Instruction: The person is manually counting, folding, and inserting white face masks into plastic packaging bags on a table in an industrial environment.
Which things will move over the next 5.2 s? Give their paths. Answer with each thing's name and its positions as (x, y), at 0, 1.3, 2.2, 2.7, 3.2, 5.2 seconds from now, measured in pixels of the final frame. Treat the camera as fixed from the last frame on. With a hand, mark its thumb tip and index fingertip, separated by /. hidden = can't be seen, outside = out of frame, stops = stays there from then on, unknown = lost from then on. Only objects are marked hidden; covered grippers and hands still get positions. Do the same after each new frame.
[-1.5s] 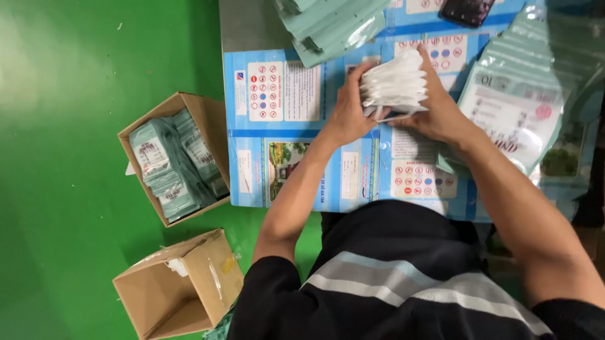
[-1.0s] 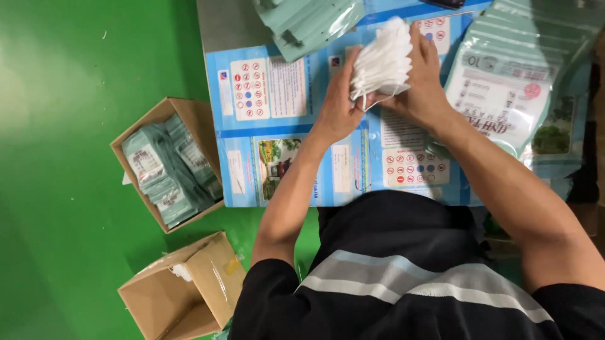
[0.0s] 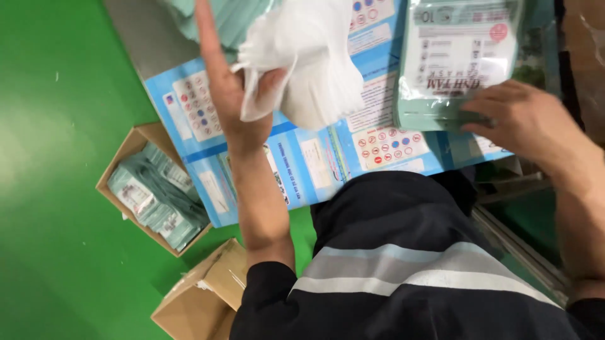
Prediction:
stack of white face masks: (307, 61) (404, 104) (426, 68) hidden hidden hidden
green printed plastic mask bag: (458, 57) (439, 16) (432, 65) (417, 137) (416, 154) hidden
left hand: (289, 48)/outside (381, 97)/(376, 76) (354, 82)/(359, 81) (403, 149)/(384, 119) (398, 153)/(395, 146) (423, 51)/(411, 35)
right hand: (467, 122)/(469, 102) (450, 114)/(518, 54) (386, 163)/(380, 141) (443, 142)/(451, 128) (430, 159)/(432, 151) unknown

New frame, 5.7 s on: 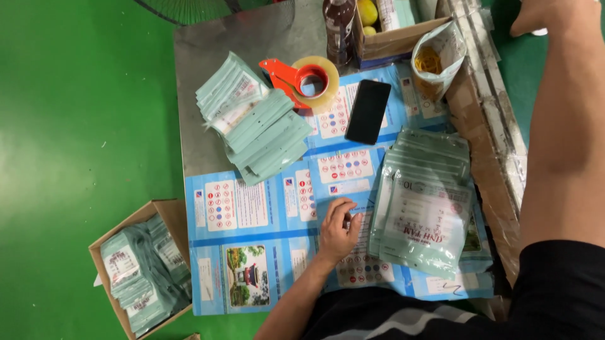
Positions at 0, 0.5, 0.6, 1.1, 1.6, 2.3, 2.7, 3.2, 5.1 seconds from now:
stack of white face masks: hidden (539, 56) (514, 85) (305, 175) (304, 181) (307, 181) (307, 181) (303, 185) (317, 180)
left hand: (359, 213)/(354, 203) (360, 211)/(357, 204) (357, 213)/(353, 206) (275, 217)/(273, 208) (311, 218)/(306, 215) (309, 213)/(305, 211) (311, 221)/(302, 215) (300, 213)/(292, 208) (156, 287)/(152, 291)

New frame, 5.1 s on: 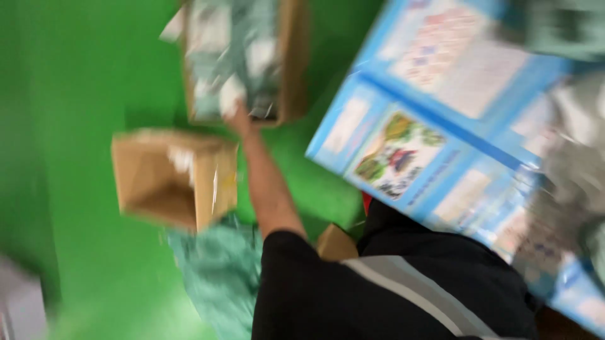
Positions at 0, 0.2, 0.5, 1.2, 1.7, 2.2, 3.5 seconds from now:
stack of white face masks: (577, 132) (577, 132) (577, 132) outside outside (597, 143) outside
single white face mask: (231, 95) (240, 108) hidden hidden hidden hidden hidden
left hand: (237, 95)/(230, 95) (277, 112)/(261, 112) (253, 90)/(238, 86) (531, 196)/outside (596, 163)/outside (573, 180)/outside outside

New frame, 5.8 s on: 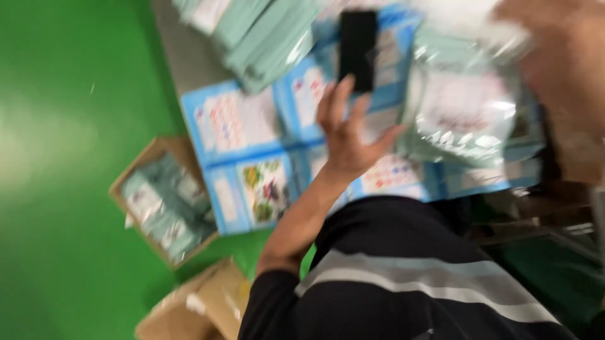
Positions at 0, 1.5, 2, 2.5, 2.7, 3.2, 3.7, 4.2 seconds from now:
stack of white face masks: (463, 16) (320, 142) (323, 141) (321, 147) (323, 147) (266, 170) (373, 120) (411, 141)
green printed plastic mask bag: (463, 102) (463, 102) (463, 102) (463, 102) (463, 102) (463, 102) (449, 93) (427, 87)
left hand: (396, 124)/(361, 96) (330, 162)/(306, 130) (313, 154)/(298, 133) (322, 165)/(297, 133) (322, 164)/(296, 131) (283, 140)/(254, 114) (349, 132)/(325, 101) (395, 136)/(384, 132)
right hand: (491, 56)/(469, 47) (329, 141)/(323, 132) (326, 172)/(347, 94) (318, 167)/(327, 100) (324, 157)/(319, 122) (407, 169)/(407, 149) (446, 139)/(447, 136) (453, 109)/(455, 107)

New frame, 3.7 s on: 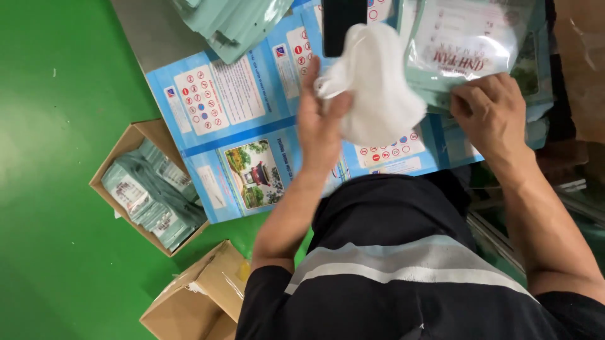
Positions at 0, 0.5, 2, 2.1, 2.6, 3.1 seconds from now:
stack of white face masks: (375, 83) (419, 105) (400, 102) hidden hidden hidden
green printed plastic mask bag: (463, 42) (439, 35) (415, 90) (417, 107) (422, 136) (427, 140)
left hand: (348, 100)/(319, 62) (401, 101)/(388, 96) (361, 95)/(357, 89) (383, 115)/(380, 103) (406, 140)/(403, 131) (402, 138)/(410, 130)
right hand: (459, 99)/(460, 96) (471, 63)/(474, 60) (417, 178)/(424, 156) (436, 151)/(469, 110) (439, 133)/(443, 133) (433, 143)/(433, 129)

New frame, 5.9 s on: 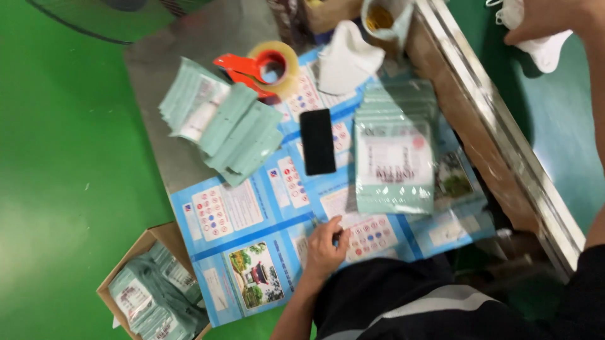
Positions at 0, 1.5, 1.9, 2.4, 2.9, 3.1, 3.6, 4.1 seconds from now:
stack of white face masks: (539, 38) (284, 213) (294, 213) (286, 221) (287, 211) (288, 210) (283, 211) (283, 212)
left hand: (348, 231)/(340, 217) (296, 232)/(256, 201) (294, 235)/(264, 207) (287, 233)/(255, 205) (269, 228)/(259, 215) (241, 223)/(240, 214) (292, 229)/(259, 203) (287, 231)/(262, 206)
right hand: (517, 50)/(527, 9) (300, 229)/(279, 175) (308, 221)/(288, 184) (302, 235)/(283, 184) (291, 212)/(282, 201) (293, 213)/(285, 204) (288, 236)/(283, 186) (286, 235)/(285, 176)

